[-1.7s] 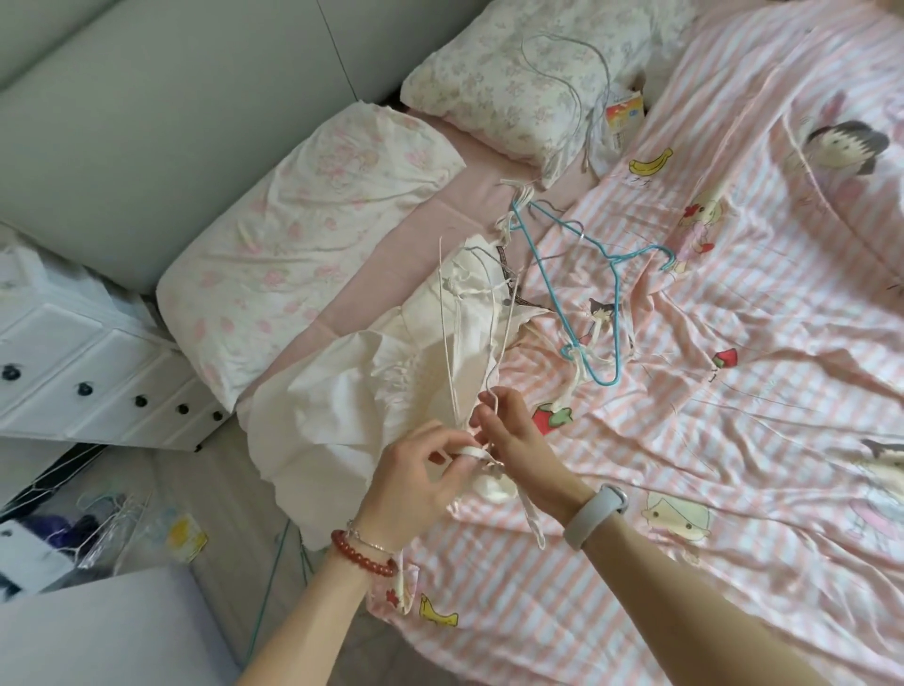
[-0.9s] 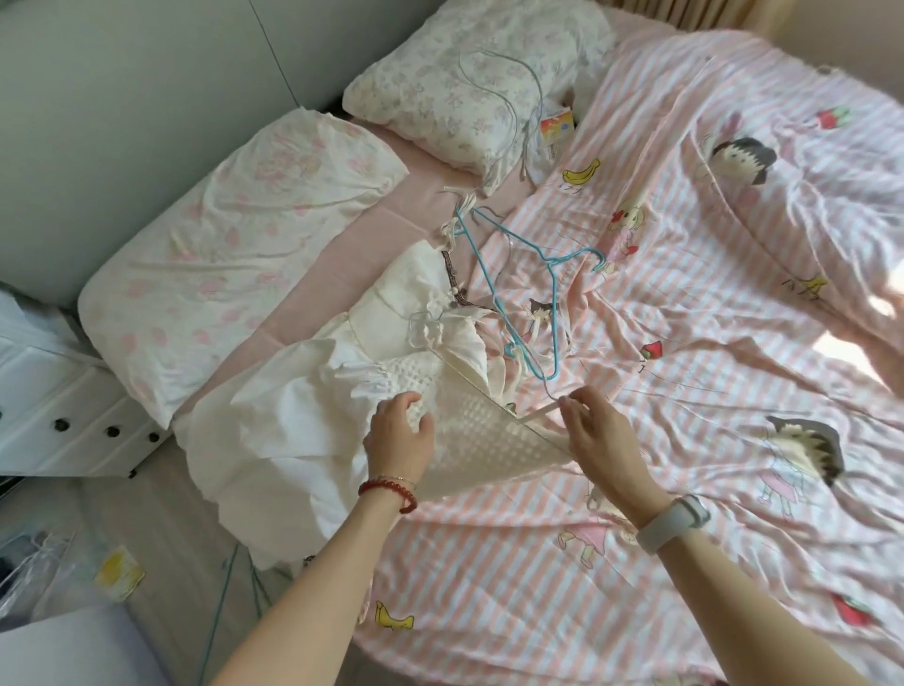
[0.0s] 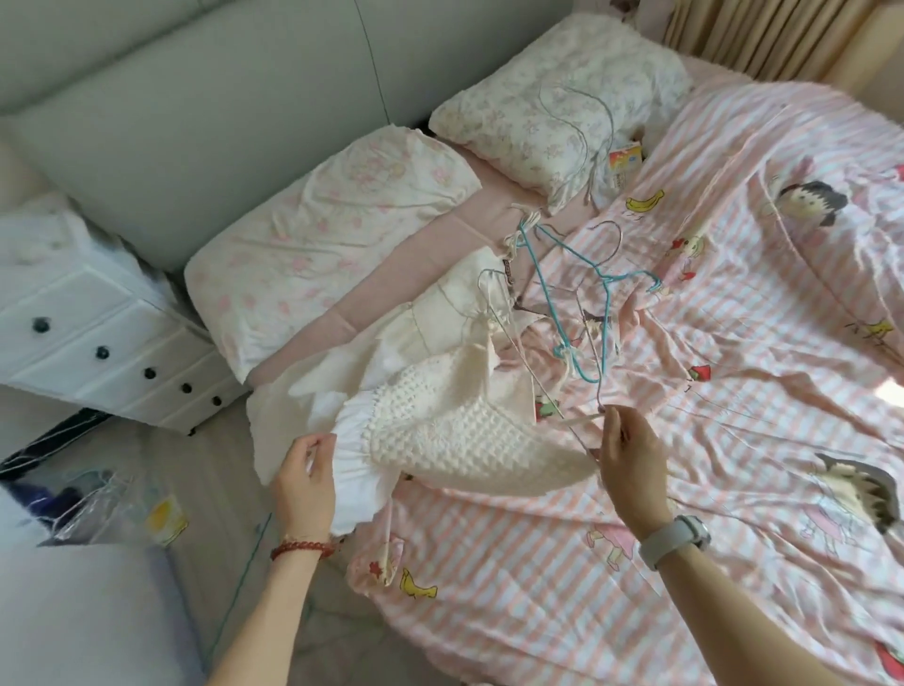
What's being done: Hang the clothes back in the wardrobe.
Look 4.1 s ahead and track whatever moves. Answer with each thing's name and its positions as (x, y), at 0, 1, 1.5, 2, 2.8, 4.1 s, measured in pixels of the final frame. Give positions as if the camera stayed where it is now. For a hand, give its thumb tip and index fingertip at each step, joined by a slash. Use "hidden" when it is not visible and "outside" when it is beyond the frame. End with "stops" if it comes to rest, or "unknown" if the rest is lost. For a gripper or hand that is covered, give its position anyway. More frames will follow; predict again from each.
white dress with crochet top: (424, 431) outside outside outside outside hidden
white wire hanger: (558, 339) outside hidden outside outside hidden
left hand: (329, 437)/(332, 440) outside unknown
right hand: (610, 409)/(599, 409) outside outside outside outside unknown

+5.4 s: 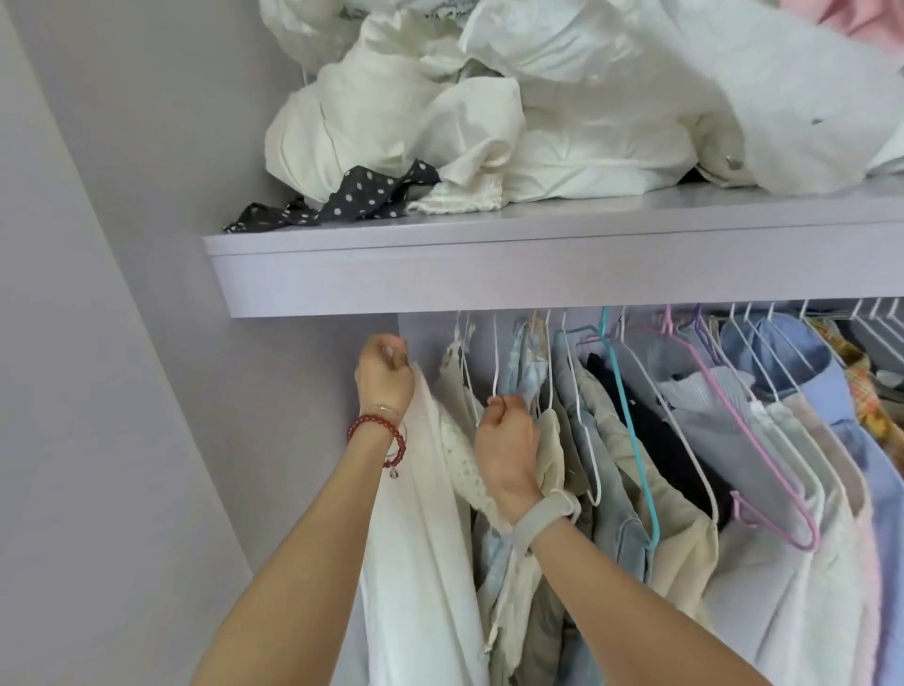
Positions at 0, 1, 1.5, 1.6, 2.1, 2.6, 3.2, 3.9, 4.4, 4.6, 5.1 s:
white dress with crochet top: (421, 537) (447, 603) (437, 621) (431, 643) outside hidden hidden hidden hidden hidden hidden
white wire hanger: (487, 368) (487, 381) (447, 388) (451, 395) (477, 426) hidden hidden hidden hidden hidden hidden
left hand: (388, 361)/(405, 356) (417, 460)/(416, 440) (480, 481)/(478, 496) (466, 484)/(468, 500) (603, 673)/(585, 588) unknown
right hand: (503, 399)/(486, 403) (487, 440)/(499, 411) (492, 412)/(472, 390) (490, 410)/(475, 395) outside unknown

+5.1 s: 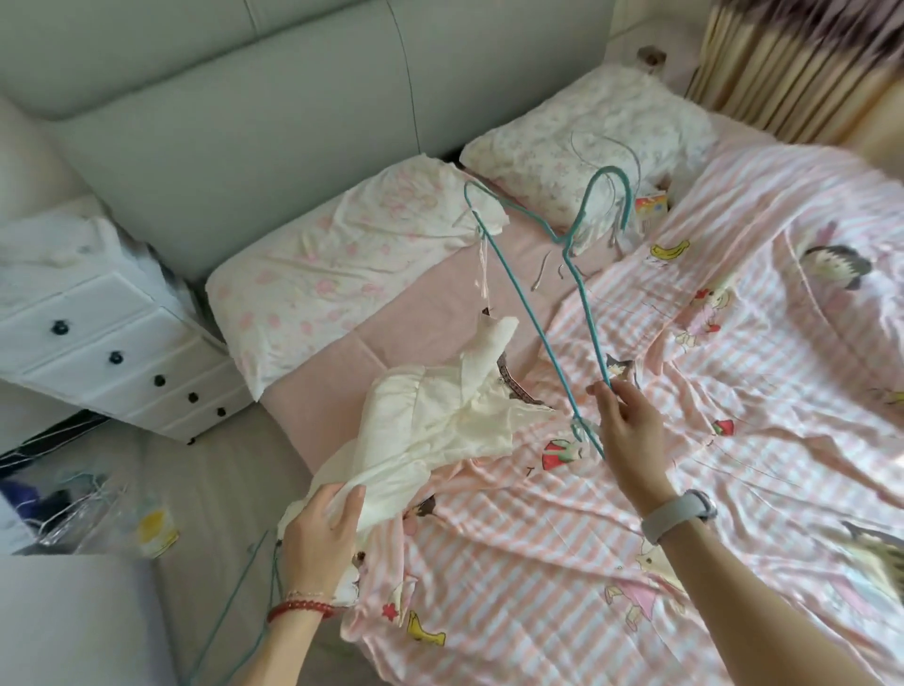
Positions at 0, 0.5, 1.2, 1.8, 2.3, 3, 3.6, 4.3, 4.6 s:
cream dress with dark trim: (417, 431) outside outside outside outside outside outside outside outside
teal hanger: (551, 283) (383, 463) hidden hidden hidden hidden hidden outside outside
left hand: (365, 483)/(358, 494) outside unknown
right hand: (600, 384)/(584, 396) (568, 557)/(548, 565) outside unknown

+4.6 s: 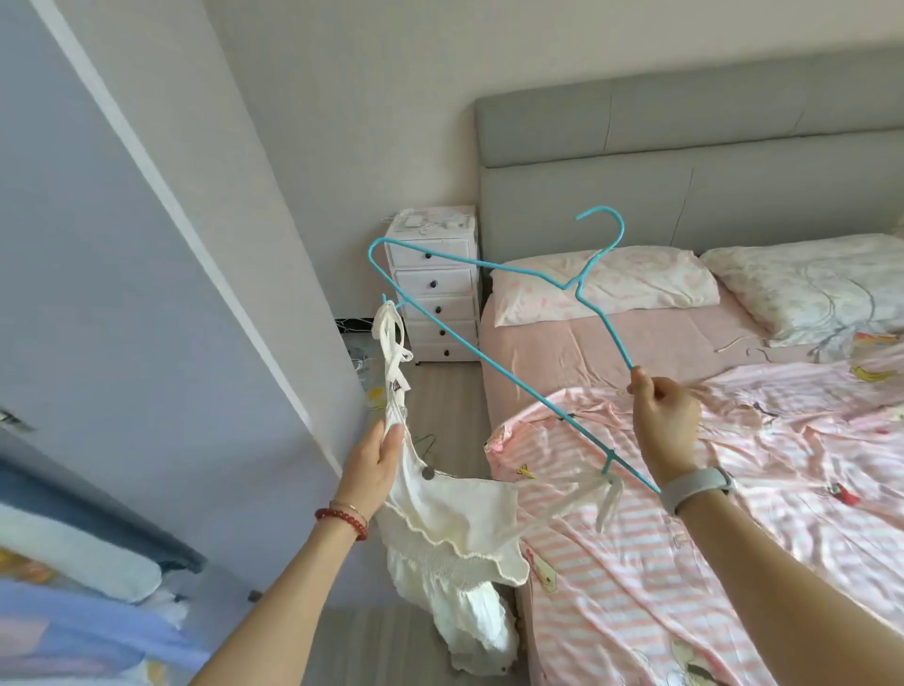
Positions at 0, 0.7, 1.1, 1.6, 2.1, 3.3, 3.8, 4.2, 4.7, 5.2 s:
cream dress with dark trim: (452, 552) outside outside hidden hidden outside hidden outside outside outside
teal hanger: (530, 325) (311, 514) outside hidden hidden hidden hidden hidden hidden hidden
left hand: (398, 426)/(389, 451) outside unknown
right hand: (641, 368)/(626, 391) (430, 551)/(453, 594) outside unknown

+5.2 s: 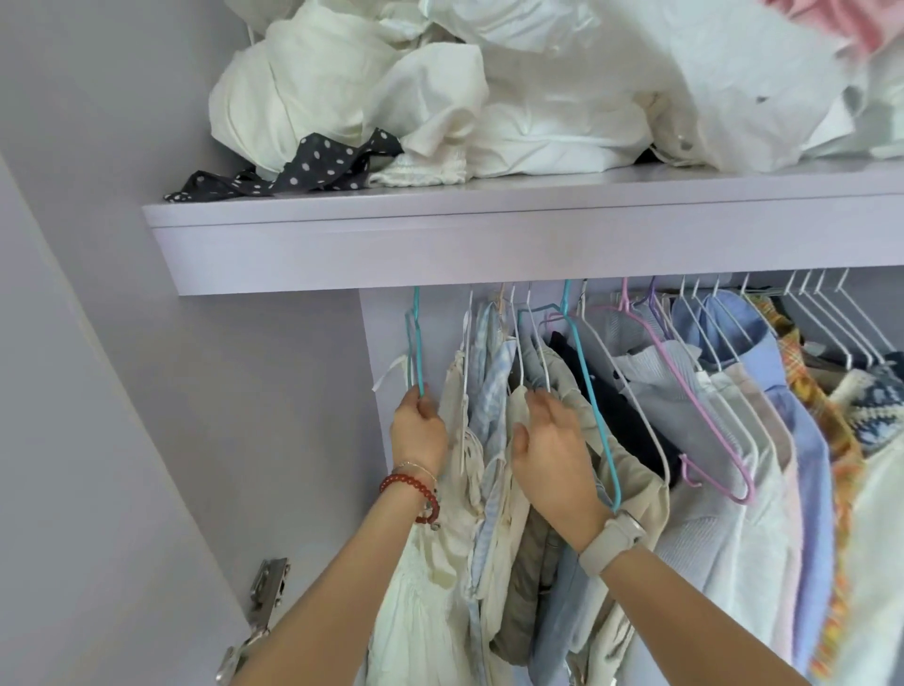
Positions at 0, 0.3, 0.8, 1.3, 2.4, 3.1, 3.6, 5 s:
cream dress with dark trim: (417, 608) (403, 571) (392, 588) (403, 503) stops
teal hanger: (415, 361) (370, 366) (367, 378) (376, 403) stops
row of shirts and trousers on hangers: (692, 488) (679, 485) (657, 485) (679, 490) (676, 502) (673, 500) (686, 489) (697, 475)
left hand: (418, 401)/(429, 390) (364, 402)/(372, 387) (369, 397)/(358, 376) (509, 377)/(499, 340) (543, 384)/(535, 387) (677, 375)/(647, 330) (721, 403)/(684, 369) (748, 399)/(694, 353)
right hand: (521, 420)/(526, 385) (498, 437)/(506, 412) (471, 413)/(466, 394) (624, 423)/(637, 389) (609, 436)/(605, 388) (786, 427)/(771, 400) (814, 422)/(816, 439) (879, 384)/(888, 389)

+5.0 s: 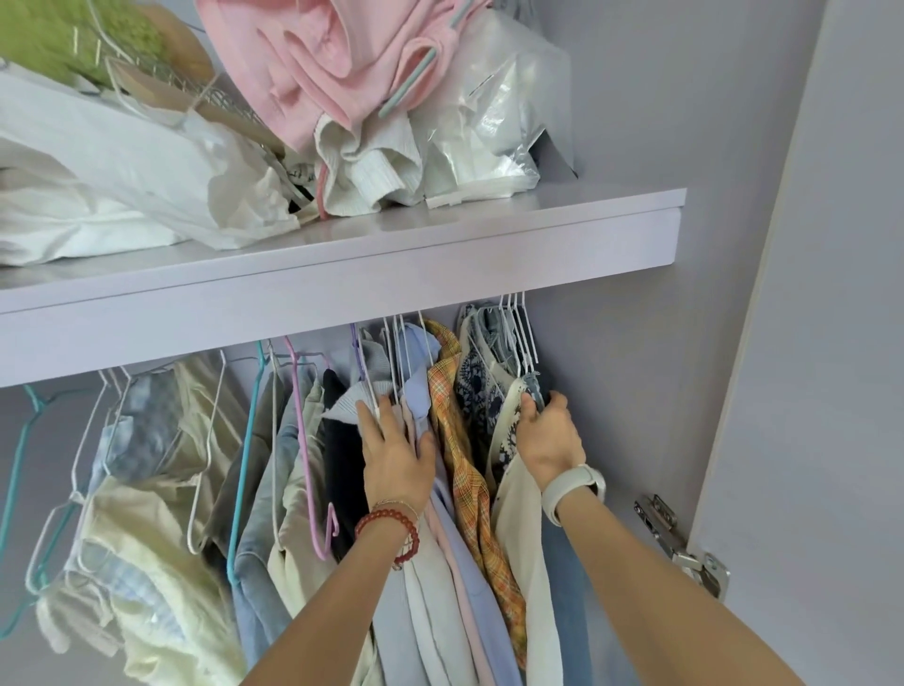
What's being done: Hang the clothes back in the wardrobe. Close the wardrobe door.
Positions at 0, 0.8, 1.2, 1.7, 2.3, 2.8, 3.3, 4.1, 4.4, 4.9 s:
row of shirts and trousers on hangers: (417, 502) (397, 519) (400, 517) (365, 593) stops
plain light wardrobe door: (819, 339) (819, 339) (819, 339) (819, 339) outside outside (519, 470) (490, 280) stops
left hand: (424, 426)/(379, 390) (365, 443)/(346, 408) (344, 447)/(330, 410) (463, 573)/(468, 496) unknown
right hand: (530, 392)/(554, 392) (434, 414)/(458, 373) (417, 435)/(435, 396) (628, 622)/(623, 560) unknown

